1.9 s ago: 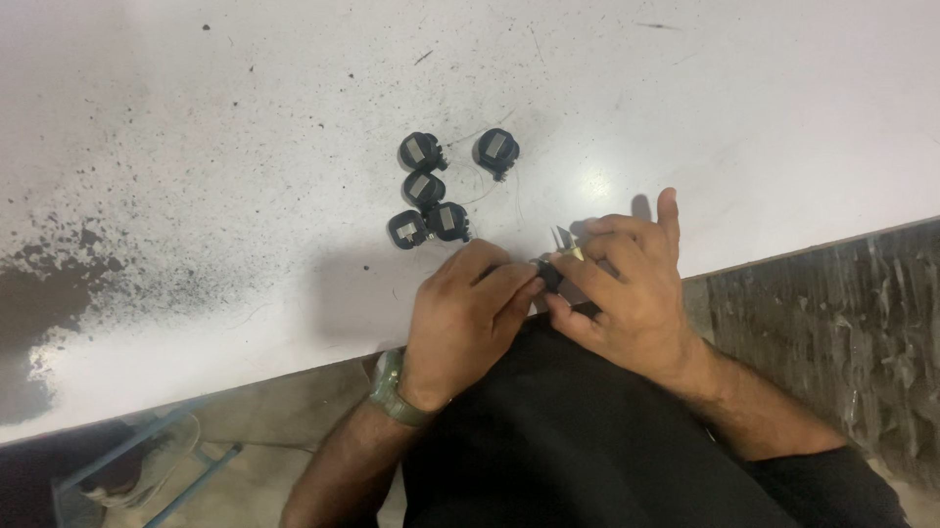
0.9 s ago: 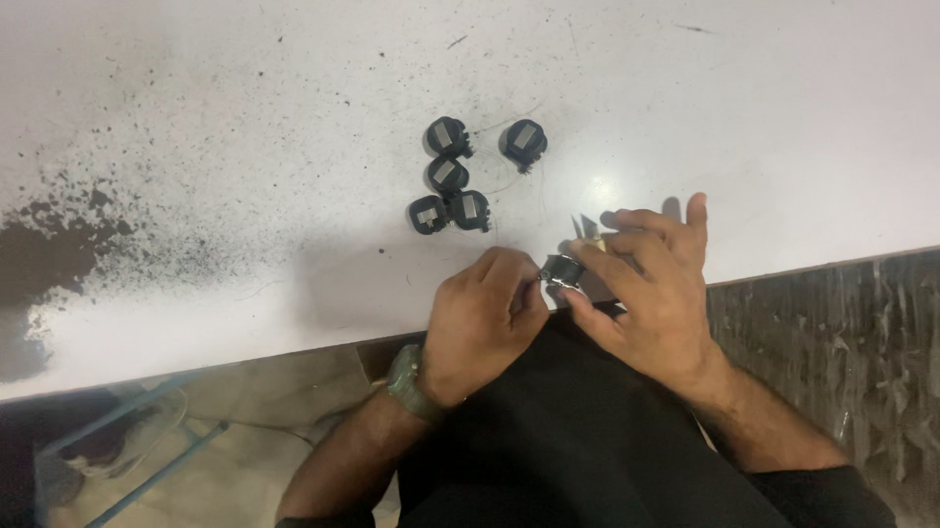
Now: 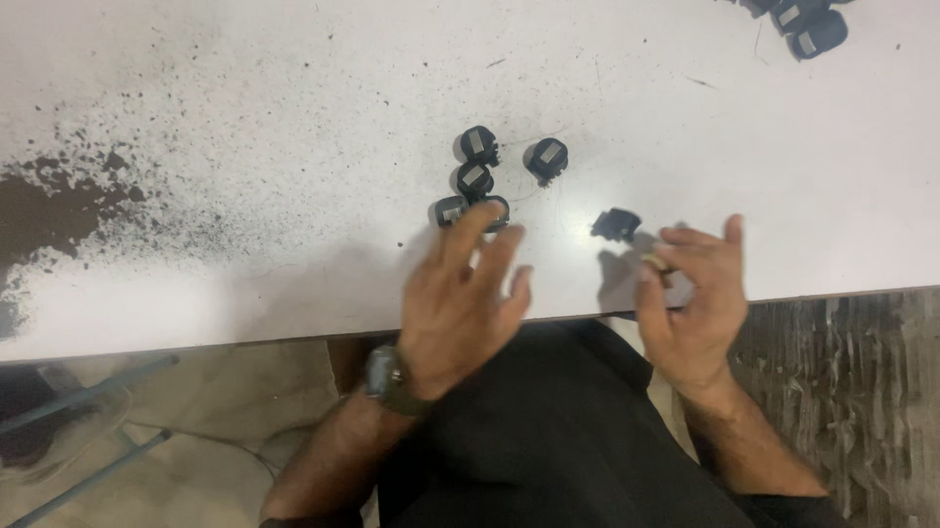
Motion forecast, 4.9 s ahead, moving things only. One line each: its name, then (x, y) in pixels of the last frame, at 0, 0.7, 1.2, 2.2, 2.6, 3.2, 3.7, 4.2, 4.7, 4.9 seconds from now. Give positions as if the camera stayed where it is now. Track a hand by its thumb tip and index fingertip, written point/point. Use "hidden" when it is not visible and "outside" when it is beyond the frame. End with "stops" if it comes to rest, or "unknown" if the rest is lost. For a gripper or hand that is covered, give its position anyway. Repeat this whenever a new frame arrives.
black coil bobbin: (617, 224) (721, 133) stops
black coil bobbin: (495, 213) (530, 250) (534, 263) (555, 281) (556, 282) (555, 282) (555, 282) (560, 281) stops
small knife with taped handle: (655, 263) (569, 233) (569, 218) (597, 308) (581, 327) (579, 331) (580, 296) (582, 259) stops
left hand: (535, 269)/(520, 239) (507, 250)/(522, 204) (520, 298)/(525, 236) (537, 306)/(536, 295) (536, 306)/(542, 300) (533, 301)/(533, 295) (530, 305)/(531, 299) (547, 282)/(536, 282) (540, 299)/(539, 289) (545, 299)/(546, 285)
right hand: (650, 267)/(661, 258) (543, 272)/(550, 254) (547, 289)/(548, 228) (576, 318)/(584, 309) (570, 320)/(576, 311) (567, 326)/(575, 318) (566, 318)/(565, 316) (554, 302)/(565, 266) (553, 309)/(566, 274) (562, 311)/(570, 273)

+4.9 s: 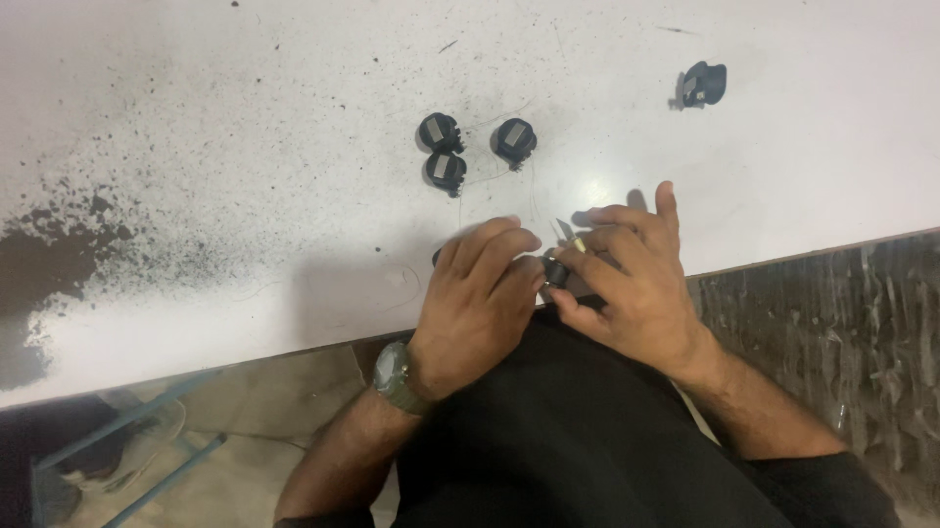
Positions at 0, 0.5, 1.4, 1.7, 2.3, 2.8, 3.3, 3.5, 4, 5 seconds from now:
black coil bobbin: (554, 270) (559, 269) (568, 273) (578, 253) (665, 142) stops
black coil bobbin: (445, 258) (445, 258) (445, 258) (445, 258) (514, 265) (532, 267) stops
small knife with taped handle: (576, 242) (608, 251) (590, 316) (601, 290) (561, 242) (565, 241) (580, 284) (566, 307) (565, 310) hidden
left hand: (537, 285)/(535, 272) (533, 284)/(526, 275) (556, 291)/(549, 281) (549, 279)/(541, 261) (539, 285)/(509, 258) (513, 298)/(520, 284) (541, 300)/(516, 272) (519, 294)/(516, 280) (522, 297)/(525, 285) (513, 289)/(511, 282)
right hand: (559, 294)/(562, 255) (588, 289)/(591, 264) (581, 303)/(583, 301) (601, 280)/(603, 270) (541, 305)/(544, 251) (542, 286)/(551, 255) (568, 297)/(574, 285) (553, 302)/(561, 291) (551, 302)/(552, 295) (555, 301)/(542, 294)

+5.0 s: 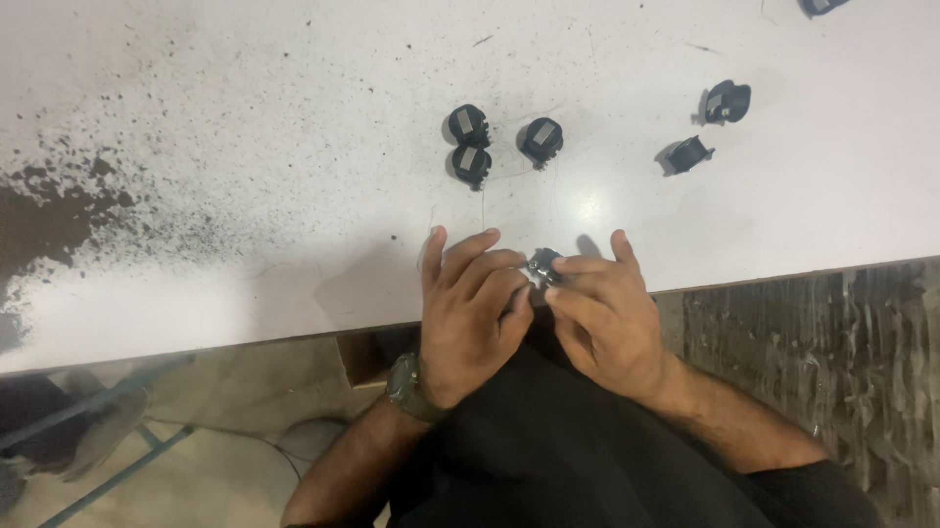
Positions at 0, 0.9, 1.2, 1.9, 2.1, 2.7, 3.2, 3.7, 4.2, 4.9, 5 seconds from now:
black coil bobbin: (545, 265) (546, 272) (545, 276) (557, 277) (557, 278) (664, 175) stops
black coil bobbin: (542, 139) (542, 139) (542, 139) (542, 139) (542, 139) (555, 151) (570, 259) (566, 264) (567, 265) (559, 267) (560, 268)
small knife with taped handle: hidden (572, 248) (574, 251) (584, 325) (584, 326) (639, 241) (597, 237) (611, 284) (593, 313) (578, 316) (578, 311)
left hand: (522, 288)/(521, 281) (528, 297)/(530, 281) (519, 282)/(512, 275) (539, 298)/(531, 290) (541, 298)/(533, 291) (566, 163)/(542, 148) (531, 296)/(553, 249) (544, 291)/(544, 275) (551, 292)/(554, 280) (543, 288)/(541, 276) (543, 288)/(542, 278)
right hand: (561, 304)/(552, 295) (544, 294)/(555, 257) (547, 294)/(556, 260) (569, 316)/(575, 307) (570, 319)/(573, 308) (633, 268)/(624, 250) (563, 281)/(583, 241) (587, 299)/(592, 280) (578, 300)/(585, 290) (572, 315)/(578, 312) (573, 310)/(577, 309)

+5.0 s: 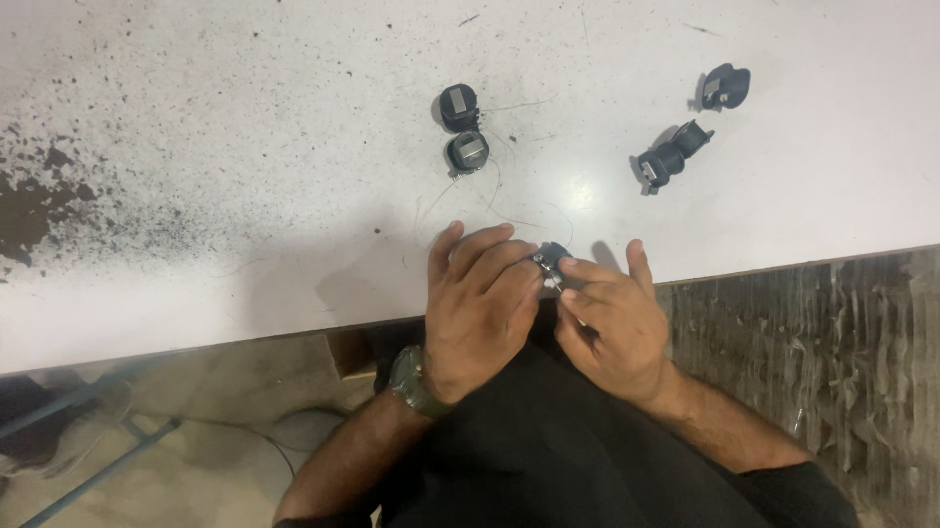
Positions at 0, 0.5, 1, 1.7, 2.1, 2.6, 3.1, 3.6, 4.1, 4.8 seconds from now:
black coil bobbin: (551, 260) (556, 259) (545, 271) (542, 272) (539, 271) (543, 269) (547, 268) (561, 261) (564, 261) (627, 166)
black coil bobbin: (467, 151) (467, 151) (467, 151) (467, 151) (467, 151) (467, 151) (467, 151) (467, 151) (467, 151) (516, 239)
small knife with taped handle: (570, 304) (599, 274) (571, 247) (567, 248) (566, 246) (558, 243) (570, 241) (577, 300) (583, 308) (561, 214)
left hand: (534, 281)/(532, 270) (514, 278)/(505, 251) (523, 275)/(525, 269) (510, 280)/(514, 275) (510, 277)/(516, 269) (526, 278)/(527, 266) (522, 278)/(521, 264) (542, 276)/(536, 267) (545, 276)/(540, 270) (524, 238)/(515, 220)
right hand: (564, 302)/(569, 302) (585, 283)/(580, 276) (550, 292)/(556, 258) (542, 294)/(554, 257) (536, 298)/(552, 258) (537, 297)/(550, 257) (550, 289)/(561, 255) (571, 306)/(585, 291) (573, 298)/(575, 287) (534, 274)/(548, 221)

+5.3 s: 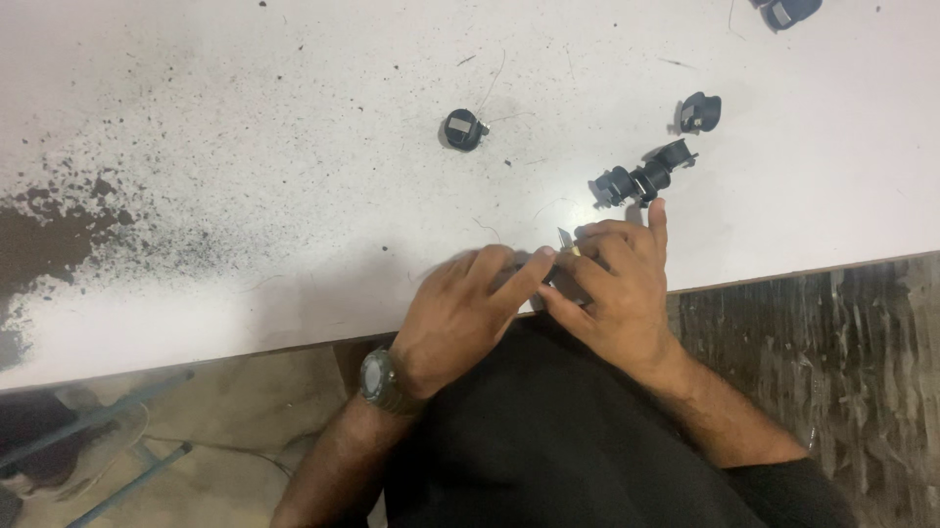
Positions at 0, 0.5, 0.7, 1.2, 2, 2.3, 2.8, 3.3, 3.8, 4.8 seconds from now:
small knife with taped handle: (571, 248) (576, 250) (590, 268) (563, 311) (564, 318) (567, 316) (565, 321) (568, 316) (564, 318) (558, 329)
left hand: (518, 301)/(543, 251) (524, 297)/(519, 283) (520, 296)/(516, 284) (520, 300)/(517, 292) (519, 292)/(514, 285) (522, 303)/(521, 293) (525, 293)/(523, 282) (527, 300)/(522, 294) stops
right hand: (542, 287)/(557, 258) (544, 288)/(563, 260) (564, 297)/(577, 273) (554, 308)/(560, 298) (551, 307)/(553, 303) (553, 307)/(556, 299) (552, 311)/(553, 305) (553, 309)/(557, 304) (548, 310)/(552, 306) (542, 314)/(545, 308)

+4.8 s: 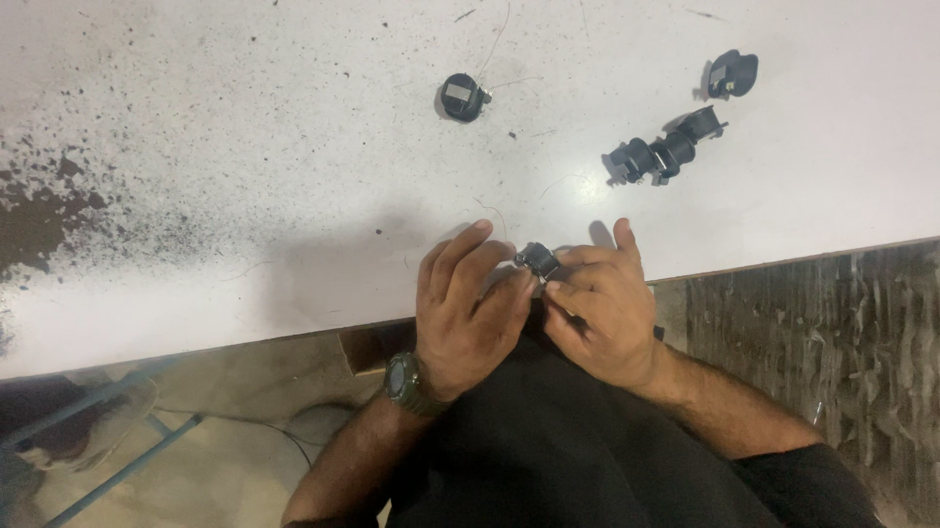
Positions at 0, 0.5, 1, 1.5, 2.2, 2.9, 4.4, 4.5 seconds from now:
black coil bobbin: (538, 261) (539, 256) (538, 258) (545, 252) (538, 262) (557, 260) (702, 196) (702, 196)
black coil bobbin: (461, 97) (461, 97) (461, 97) (461, 97) (461, 97) (461, 97) (542, 252) (544, 256)
small knife with taped handle: (566, 312) (554, 298) (547, 292) (559, 221) (566, 235) (581, 302) (572, 220) (577, 221)
left hand: (528, 280)/(522, 273) (520, 278)/(518, 267) (513, 276)/(503, 260) (530, 270)/(530, 257) (514, 270)/(507, 257) (533, 281)/(521, 279) (523, 304)/(552, 262) (527, 278)/(543, 242)
right hand: (549, 297)/(552, 291) (551, 298)/(554, 300) (556, 303)/(546, 302) (544, 279)/(553, 235) (540, 280)/(551, 245) (565, 288)/(571, 283) (541, 263)/(565, 236) (549, 264)/(569, 237)

